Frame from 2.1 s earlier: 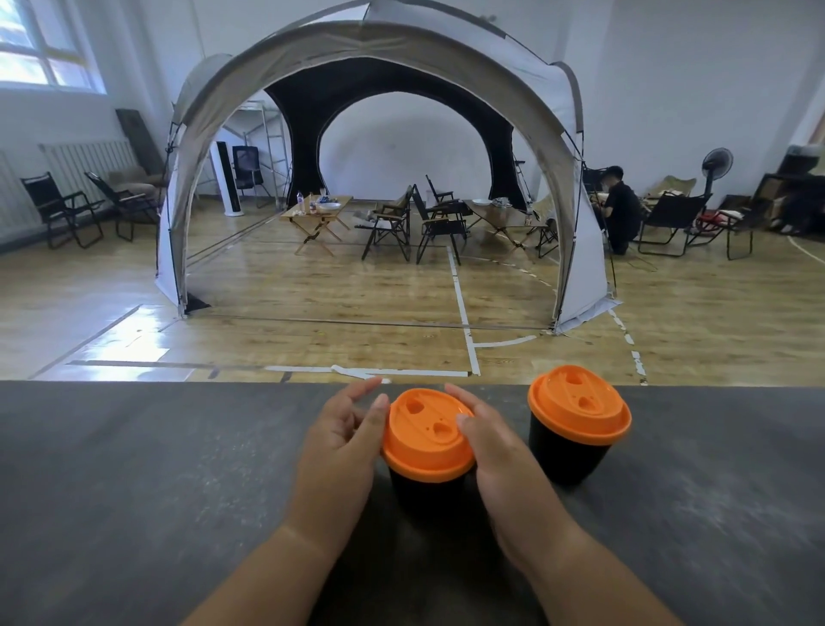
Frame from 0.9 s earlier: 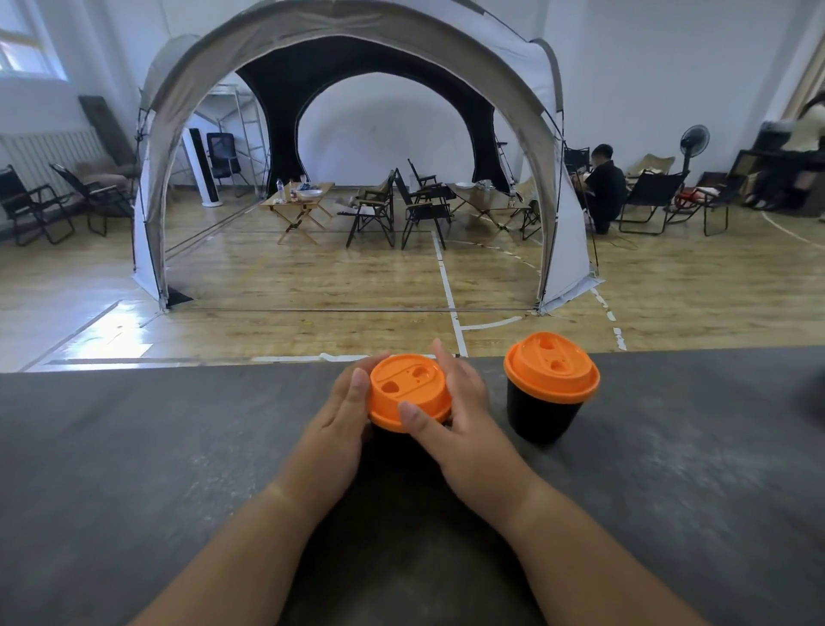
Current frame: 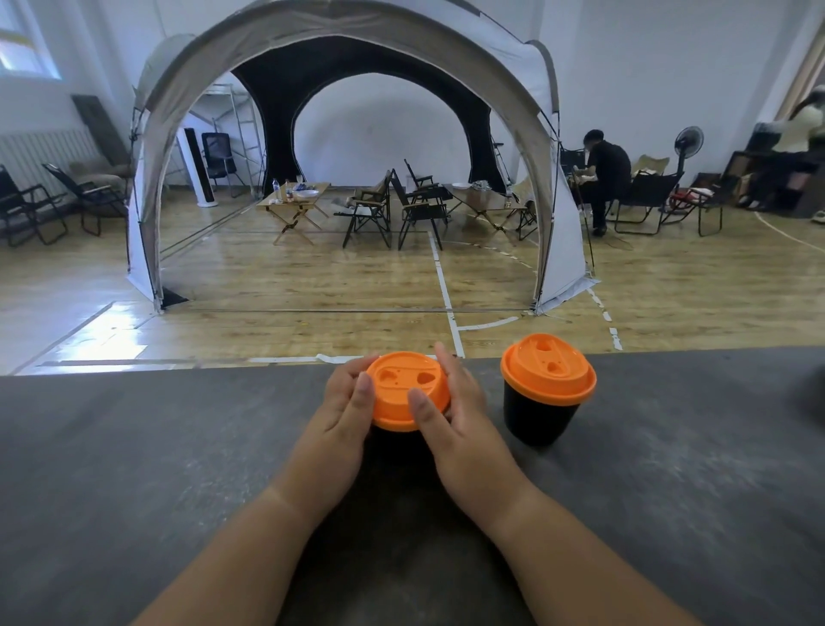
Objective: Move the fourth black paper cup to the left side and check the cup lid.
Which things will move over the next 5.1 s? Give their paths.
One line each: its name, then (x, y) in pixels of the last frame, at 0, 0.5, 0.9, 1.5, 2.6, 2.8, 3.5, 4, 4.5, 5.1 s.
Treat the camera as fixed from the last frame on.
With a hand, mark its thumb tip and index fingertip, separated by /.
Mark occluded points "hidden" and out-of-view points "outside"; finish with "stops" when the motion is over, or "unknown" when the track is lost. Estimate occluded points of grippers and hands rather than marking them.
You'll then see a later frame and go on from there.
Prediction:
black paper cup with orange lid: (406, 407) (406, 403) (407, 404) (429, 414) (430, 391) (424, 389) stops
left hand: (368, 367)/(387, 354) (354, 375)/(386, 366) (362, 376)/(388, 362) (407, 411)/(403, 361) (411, 409)/(406, 361) (409, 412)/(391, 354) (415, 421)/(393, 345) (414, 416)/(392, 354) (423, 425)/(382, 338) (406, 407)/(382, 347)
right hand: (410, 391)/(437, 333) (423, 388)/(440, 335) (396, 400)/(440, 336) (461, 344)/(421, 369) (439, 357)/(442, 338) (444, 352)/(443, 333) (443, 357)/(445, 340) (445, 365)/(441, 337) (438, 368)/(447, 331) (418, 373)/(444, 333)

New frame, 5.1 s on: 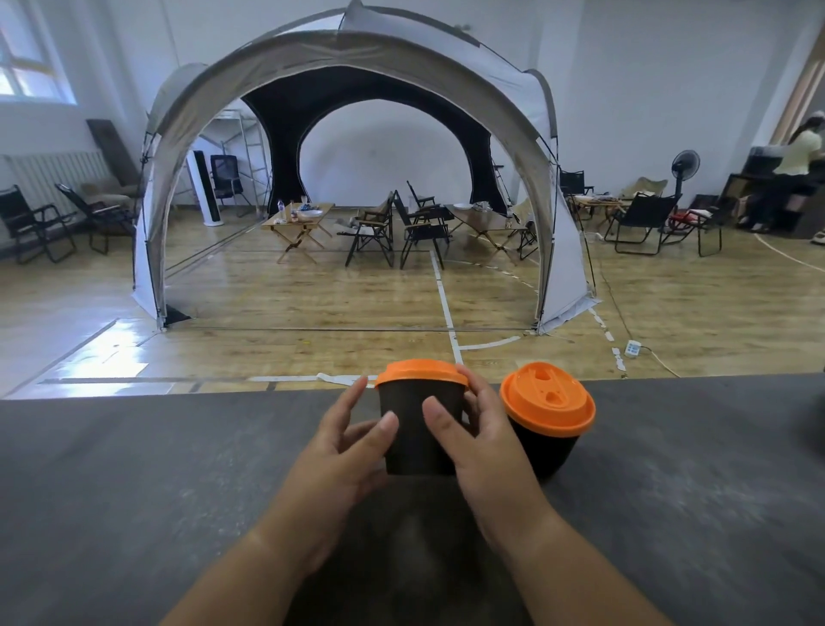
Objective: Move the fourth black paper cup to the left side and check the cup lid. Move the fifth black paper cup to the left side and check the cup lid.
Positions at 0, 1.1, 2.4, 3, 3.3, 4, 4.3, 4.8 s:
black paper cup with orange lid: (420, 418) (182, 457) outside outside outside hidden hidden hidden
black paper cup with orange lid: (545, 417) (545, 417) hidden hidden hidden (546, 420) (482, 429) (488, 429)
left hand: (403, 439)/(380, 376) (244, 507)/(131, 386) outside outside outside (550, 383)/(499, 364) (469, 397)/(450, 366) (464, 399)/(471, 384)
right hand: (415, 405)/(442, 362) (323, 397)/(219, 443) outside outside (10, 411)/(1, 442) (618, 373)/(608, 372) (539, 379)/(490, 394) (516, 384)/(492, 388)

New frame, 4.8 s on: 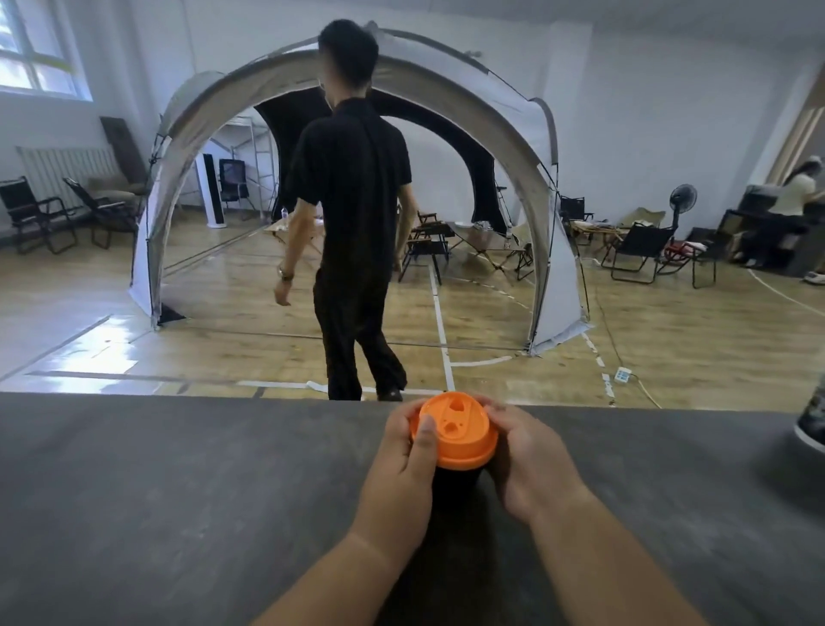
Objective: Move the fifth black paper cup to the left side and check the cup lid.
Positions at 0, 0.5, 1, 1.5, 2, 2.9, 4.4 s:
black paper cup with orange lid: (455, 448) (460, 451) (464, 443) (465, 465) (458, 478) (460, 466) (462, 465)
left hand: (430, 417)/(439, 403) (430, 418)/(437, 396) (470, 433)/(437, 393) (422, 412)/(406, 388) (419, 416)/(436, 397) (419, 412)/(447, 408) (417, 405)/(444, 395)
right hand: (484, 406)/(461, 408) (485, 431)/(467, 415) (479, 422)/(458, 410) (485, 431)/(459, 431) (474, 439)/(453, 440) (445, 459)/(465, 409) (488, 443)/(480, 395)

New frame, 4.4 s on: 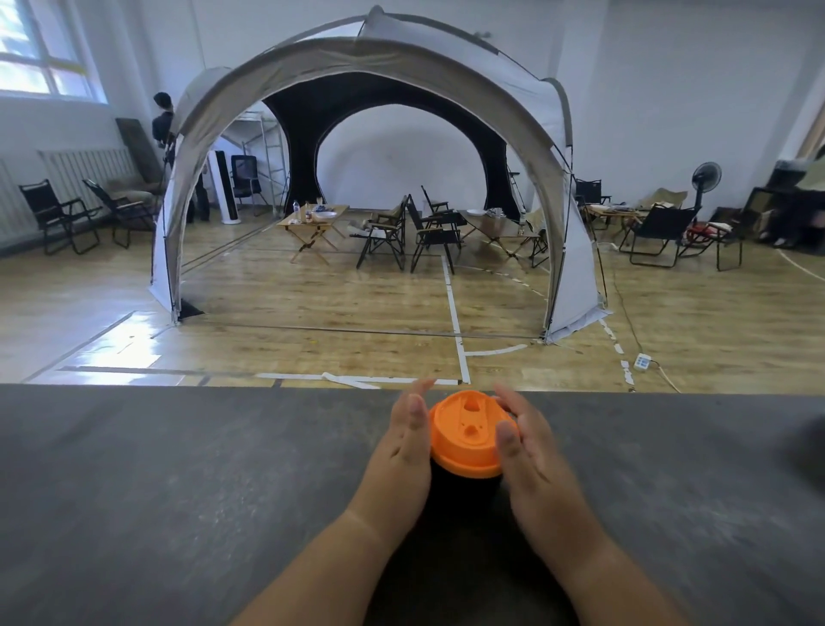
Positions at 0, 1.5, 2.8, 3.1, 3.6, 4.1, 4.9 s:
black paper cup with orange lid: (468, 450) (507, 427) (505, 427) (507, 425) (498, 419) (513, 423) (512, 431)
left hand: (423, 390)/(452, 381) (490, 435)/(505, 442) (491, 431)/(508, 447) (487, 427)/(503, 446) (483, 425)/(505, 444) (502, 448)/(494, 433) (492, 436)/(506, 454)
right hand: (496, 428)/(489, 380) (549, 380)/(514, 390) (545, 383)/(519, 383) (528, 391)/(521, 377) (530, 395)/(505, 387) (529, 391)/(528, 373) (535, 397)/(522, 377)

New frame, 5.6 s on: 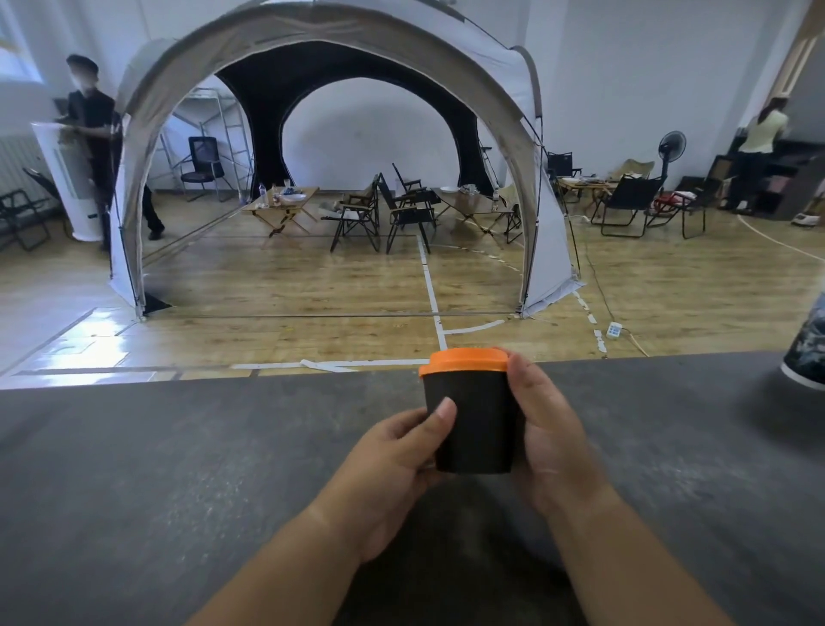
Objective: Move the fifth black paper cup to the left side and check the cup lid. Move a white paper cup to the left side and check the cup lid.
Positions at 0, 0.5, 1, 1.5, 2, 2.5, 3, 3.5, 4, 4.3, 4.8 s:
black paper cup with orange lid: (470, 410) (441, 420) (16, 427) outside outside hidden hidden hidden hidden hidden hidden
printed paper cup with white lid: (807, 348) (807, 348) (807, 348) (807, 348) (807, 348) (807, 348) (807, 348) (807, 348) (627, 364) (424, 411) (394, 414)
taller black paper cup with orange lid: hidden hidden hidden hidden hidden hidden outside outside outside (544, 424) (515, 440)
left hand: (457, 419)/(466, 419) (472, 466)/(428, 377) (52, 487)/outside outside outside (323, 436)/(320, 399) outside outside (741, 361)/(677, 289) (462, 433)/(420, 342) (410, 445)/(338, 331)
right hand: (507, 357)/(477, 354) (484, 389)/(458, 365) (203, 388)/(122, 415) outside outside (435, 394)/(398, 386) outside outside (796, 416)/(799, 337) (512, 429)/(530, 346) (484, 445)/(515, 359)

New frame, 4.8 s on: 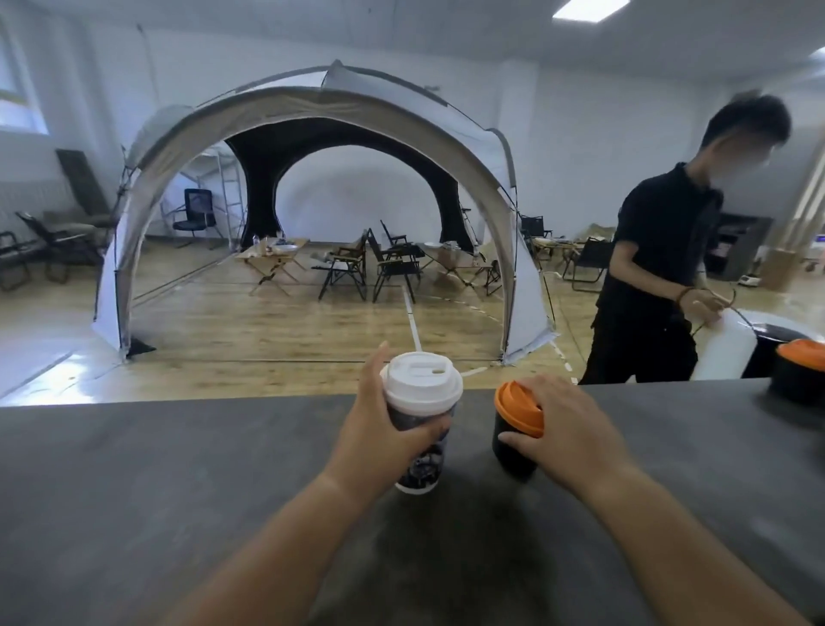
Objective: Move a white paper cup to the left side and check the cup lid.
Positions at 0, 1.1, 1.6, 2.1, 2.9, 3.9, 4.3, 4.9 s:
printed paper cup with white lid: (420, 421) (405, 420) (404, 419) (403, 417) (396, 432) (391, 442) (396, 441) (407, 432)
taller black paper cup with orange lid: (520, 428) (534, 418) stops
left hand: (448, 427)/(394, 347) (416, 452)/(386, 378) (419, 448)/(386, 373) (426, 441)/(388, 371) (337, 361)/(377, 378) (358, 371)/(370, 354) (349, 374)/(382, 372) (361, 385)/(381, 374)
right hand: (497, 434)/(516, 373) (425, 356)/(410, 360) (433, 375)/(422, 358) (394, 384)/(419, 351) (402, 401)/(396, 364) (419, 370)/(390, 371) (421, 374)/(396, 366) (445, 377)/(424, 357)

